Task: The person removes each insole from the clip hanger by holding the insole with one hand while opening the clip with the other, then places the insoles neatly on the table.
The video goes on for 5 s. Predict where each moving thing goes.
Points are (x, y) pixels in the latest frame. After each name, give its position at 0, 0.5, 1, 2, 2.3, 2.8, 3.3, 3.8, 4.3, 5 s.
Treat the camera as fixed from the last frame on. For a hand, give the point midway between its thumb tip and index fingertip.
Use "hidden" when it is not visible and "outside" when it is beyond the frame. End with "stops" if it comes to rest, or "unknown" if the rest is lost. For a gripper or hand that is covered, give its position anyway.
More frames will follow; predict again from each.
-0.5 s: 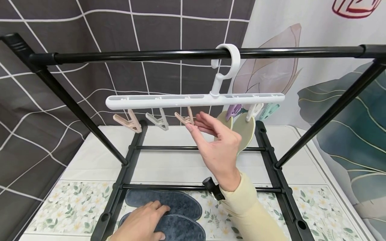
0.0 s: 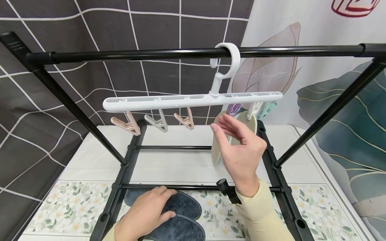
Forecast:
pale yellow insole: (217, 142) (217, 142) (217, 142) (217, 142) (220, 133) (220, 133) stops
left hand: (178, 207) (186, 186) (194, 160) (218, 136) (222, 138) (222, 136) (225, 138) stops
right hand: (220, 120) (238, 117) (237, 115) (236, 108) (235, 107) (232, 108) (231, 108) (231, 109) stops

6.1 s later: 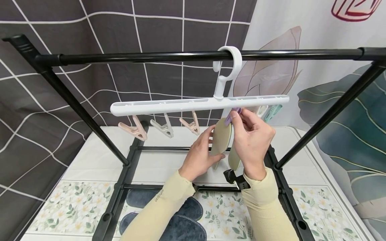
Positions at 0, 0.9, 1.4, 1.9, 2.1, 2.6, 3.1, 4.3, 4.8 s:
pale yellow insole: (221, 139) (218, 140) (219, 143) (221, 146) (221, 147) (223, 151) (226, 157) (229, 171) (230, 184)
left hand: (222, 140) (218, 142) (218, 144) (219, 147) (220, 148) (220, 152) (223, 158) (231, 174) (238, 185)

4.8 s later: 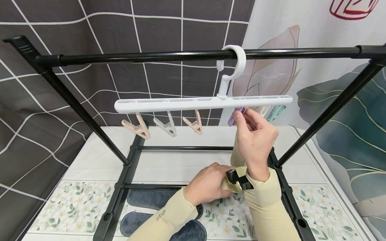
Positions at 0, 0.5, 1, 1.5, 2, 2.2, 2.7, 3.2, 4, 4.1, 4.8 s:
pale yellow insole: (230, 183) (233, 191) (235, 194) (237, 197) (239, 203) (240, 204) (243, 208) (245, 211) stops
white clip hanger with pastel clips: (206, 103) (206, 102) (206, 102) (206, 102) (206, 101) (206, 101) (206, 101) (208, 101) (209, 100) (209, 100) (212, 98)
left hand: (238, 184) (237, 193) (238, 197) (236, 205) (241, 209) (242, 209) (242, 212) stops

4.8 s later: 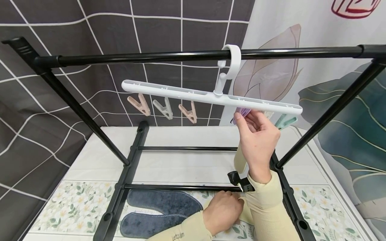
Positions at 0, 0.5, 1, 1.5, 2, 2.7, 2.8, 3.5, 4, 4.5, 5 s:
pale yellow insole: (246, 212) (245, 212) (244, 211) (237, 210) stops
pale yellow insole: (239, 157) (239, 157) (239, 157) (239, 157) (239, 157) (245, 137) (244, 137) (243, 138) (244, 141) stops
white clip hanger with pastel clips: (212, 98) (213, 98) (212, 98) (212, 98) (212, 98) (206, 100) (206, 100) (202, 102) (203, 99) (206, 98) (207, 100)
left hand: (240, 215) (242, 211) (246, 199) (244, 179) (242, 154) (245, 147) (244, 146) (243, 144) (244, 148) stops
right hand: (243, 110) (247, 114) (260, 116) (274, 115) (274, 112) (267, 106) (266, 105) stops

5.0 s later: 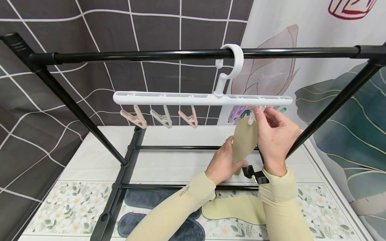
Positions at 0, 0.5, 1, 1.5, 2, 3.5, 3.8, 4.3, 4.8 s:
pale yellow insole: (244, 141) (244, 141) (244, 141) (243, 141) (243, 142) (243, 146) (244, 148) (243, 153) (242, 161)

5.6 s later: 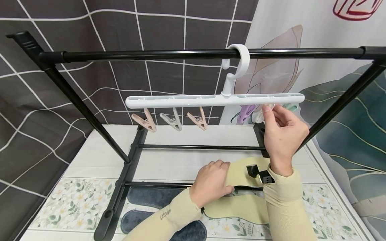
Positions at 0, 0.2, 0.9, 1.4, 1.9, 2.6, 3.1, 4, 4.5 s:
pale yellow insole: (243, 172) (243, 174) (243, 186) (245, 193) (247, 203) (248, 213) (249, 218) (249, 221) (249, 222)
left hand: (233, 176) (233, 178) (233, 191) (235, 197) (238, 207) (239, 218) (239, 224) (238, 228) (239, 229)

